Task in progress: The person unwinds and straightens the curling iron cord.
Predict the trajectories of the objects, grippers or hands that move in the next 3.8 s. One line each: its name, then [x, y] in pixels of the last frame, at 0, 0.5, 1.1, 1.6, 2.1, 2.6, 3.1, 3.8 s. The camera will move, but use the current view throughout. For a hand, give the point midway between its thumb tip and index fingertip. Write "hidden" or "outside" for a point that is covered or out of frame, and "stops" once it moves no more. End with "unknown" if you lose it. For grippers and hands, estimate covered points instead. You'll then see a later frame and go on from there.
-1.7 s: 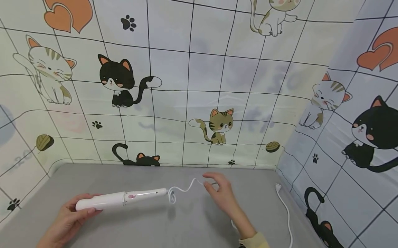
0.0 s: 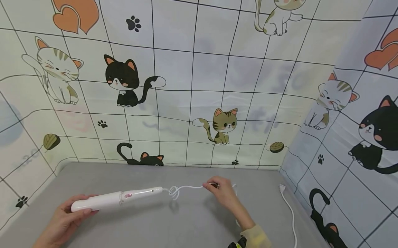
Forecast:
white curling iron: [118, 198] [117, 198] [109, 193] [110, 192] [115, 193] [113, 195] [108, 196] [104, 195]
white curling iron power cord: [234, 185] [240, 186] [239, 200] [237, 209] [238, 188] [238, 187] [245, 188] [251, 182]
left hand: [91, 205] [90, 203] [83, 201] [83, 200] [88, 201] [86, 202] [80, 204] [76, 204]
right hand: [206, 186] [213, 181] [223, 175] [213, 180] [188, 184] [186, 196] [197, 188] [205, 183]

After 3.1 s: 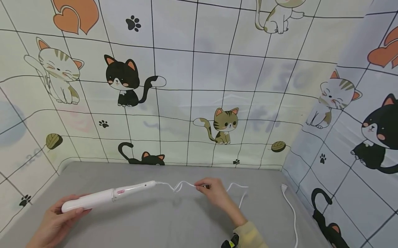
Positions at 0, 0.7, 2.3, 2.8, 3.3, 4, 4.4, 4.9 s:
white curling iron: [109, 195] [106, 194] [94, 194] [90, 192] [92, 194] [96, 191] [90, 195] [88, 196]
white curling iron power cord: [246, 187] [252, 181] [235, 179] [224, 179] [234, 189] stops
left hand: [82, 203] [78, 203] [69, 203] [69, 200] [70, 206] [80, 199] [121, 180] [123, 182]
right hand: [198, 187] [206, 183] [205, 188] [223, 182] [243, 190] [247, 197] [240, 193] [236, 193]

